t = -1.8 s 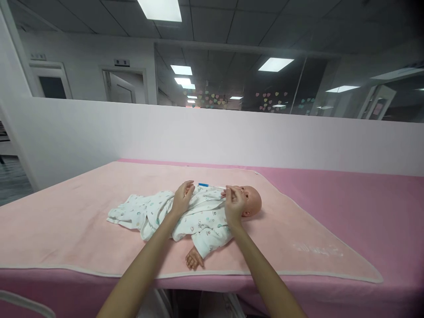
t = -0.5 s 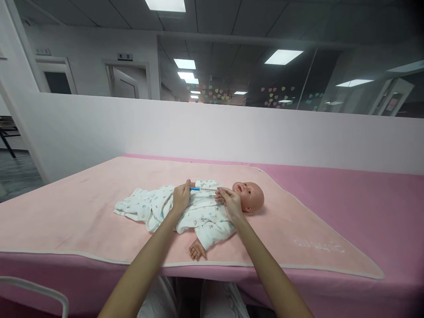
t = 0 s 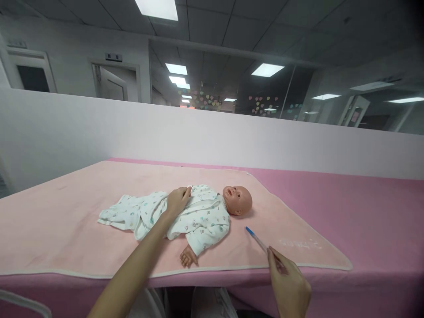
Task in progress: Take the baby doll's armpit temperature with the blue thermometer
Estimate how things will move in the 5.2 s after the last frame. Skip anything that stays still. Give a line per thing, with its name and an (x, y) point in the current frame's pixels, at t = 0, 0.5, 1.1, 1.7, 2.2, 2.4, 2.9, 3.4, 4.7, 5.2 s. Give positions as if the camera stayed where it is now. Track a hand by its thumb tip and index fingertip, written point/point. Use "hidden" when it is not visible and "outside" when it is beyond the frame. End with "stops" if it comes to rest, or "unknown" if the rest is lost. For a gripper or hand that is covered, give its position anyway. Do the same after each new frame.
blue-capped glass thermometer: (261, 244) (253, 232) stops
left hand: (190, 186)/(190, 198) (219, 202)/(218, 197) (213, 198)/(214, 197) (214, 199)/(215, 198) (212, 200)/(215, 198) (210, 199)/(215, 198) (211, 198)/(212, 199) (211, 198)/(213, 197) (201, 205)/(204, 200) (198, 203)/(204, 198)
right hand: (272, 253)/(271, 250) (249, 225)/(248, 221) (218, 202)/(211, 197) (217, 202)/(210, 196) (219, 200)/(212, 197) (218, 199)/(212, 197) (219, 199)/(212, 197) (219, 199)/(213, 199) (210, 201)/(209, 202) (209, 199)/(209, 201)

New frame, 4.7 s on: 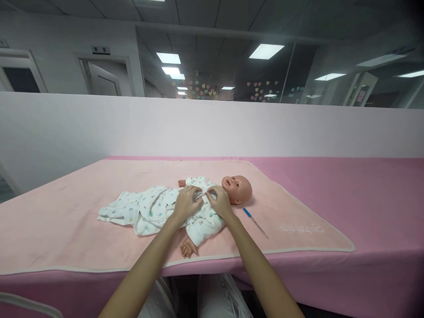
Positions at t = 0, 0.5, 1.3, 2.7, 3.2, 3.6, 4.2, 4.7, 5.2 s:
left hand: (200, 197)/(203, 193) (197, 196)/(202, 191) (198, 195)/(203, 192) (183, 203)/(186, 199) (184, 202)/(186, 200) (181, 200)/(185, 201) (184, 200)/(187, 199) stops
right hand: (208, 193)/(208, 194) (208, 192)/(208, 193) (209, 192)/(208, 193) (192, 197)/(191, 198) stops

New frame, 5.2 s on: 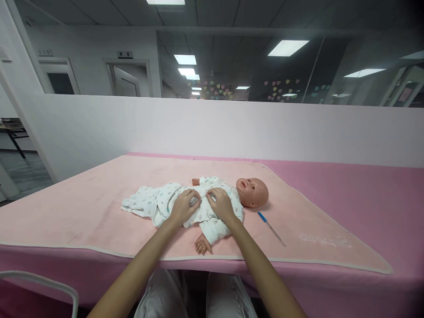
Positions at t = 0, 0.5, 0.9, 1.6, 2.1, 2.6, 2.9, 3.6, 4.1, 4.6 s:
blue-capped glass thermometer: (271, 228) (271, 228) (271, 228) (272, 229) (215, 179) (212, 187) (211, 187) (249, 150) (274, 167) (301, 187)
left hand: (199, 201)/(200, 201) (199, 201)/(200, 199) (198, 199)/(199, 198) (201, 203)/(208, 200) (201, 179)/(201, 168) (198, 184)/(201, 186) (197, 184)/(200, 187) (195, 184)/(198, 179) (196, 183)/(200, 183) (197, 183)/(199, 191)
right hand: (209, 195)/(206, 196) (209, 195)/(207, 196) (218, 193)/(215, 191) (285, 232)/(281, 235) (226, 182)/(221, 185) (223, 186)/(219, 185) (223, 186)/(219, 187) (238, 142)/(222, 159) (215, 167)/(213, 190) (250, 164)/(243, 182)

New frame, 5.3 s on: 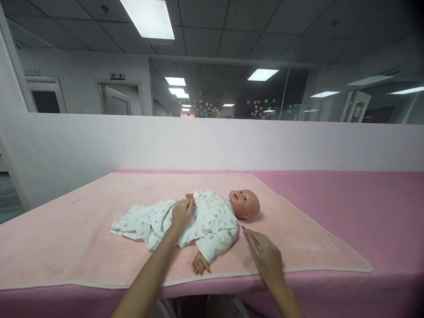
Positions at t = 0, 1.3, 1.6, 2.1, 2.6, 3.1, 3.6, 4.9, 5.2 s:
blue-capped glass thermometer: (253, 240) (266, 242) stops
right hand: (248, 235)/(245, 233) (226, 208)/(222, 208) (226, 207)/(222, 206) (225, 207)/(221, 204) (225, 205)/(222, 203) (210, 209)/(208, 207) stops

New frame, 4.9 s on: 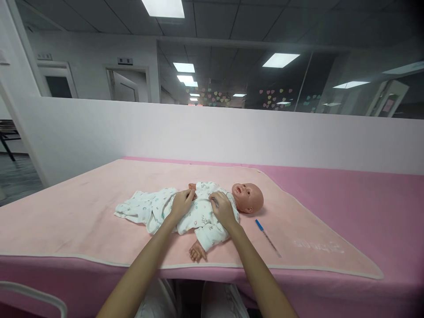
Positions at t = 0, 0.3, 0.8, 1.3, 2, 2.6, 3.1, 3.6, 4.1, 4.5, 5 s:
left hand: (194, 190)/(196, 200) (194, 190)/(196, 200) (195, 191)/(196, 200) (194, 191)/(197, 200) (195, 191)/(197, 200) (194, 203)/(196, 203) stops

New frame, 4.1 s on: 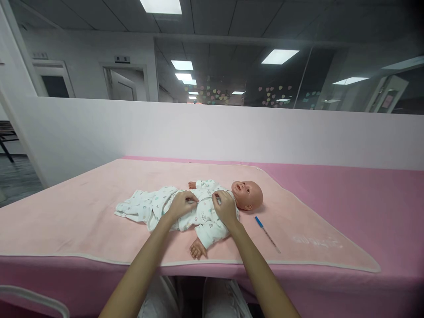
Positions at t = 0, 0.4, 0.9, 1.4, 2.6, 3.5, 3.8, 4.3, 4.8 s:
blue-capped glass thermometer: (267, 233) (267, 233) (267, 233) (267, 233) (267, 233) (266, 233) (271, 234) (220, 191) hidden
left hand: (195, 203)/(199, 203) (195, 202)/(199, 197) (196, 201)/(198, 198) (194, 204)/(197, 199) (194, 206)/(197, 197) (218, 195)/(219, 193) (214, 189)/(215, 192) (204, 181)/(207, 183) (206, 183)/(209, 178)
right hand: (215, 195)/(213, 198) (216, 195)/(213, 197) (216, 195)/(213, 198) (215, 196)/(213, 198) (216, 196)/(212, 197) (261, 229)/(261, 227) (279, 238)/(273, 245) (224, 191)/(223, 197) (221, 191)/(218, 194)

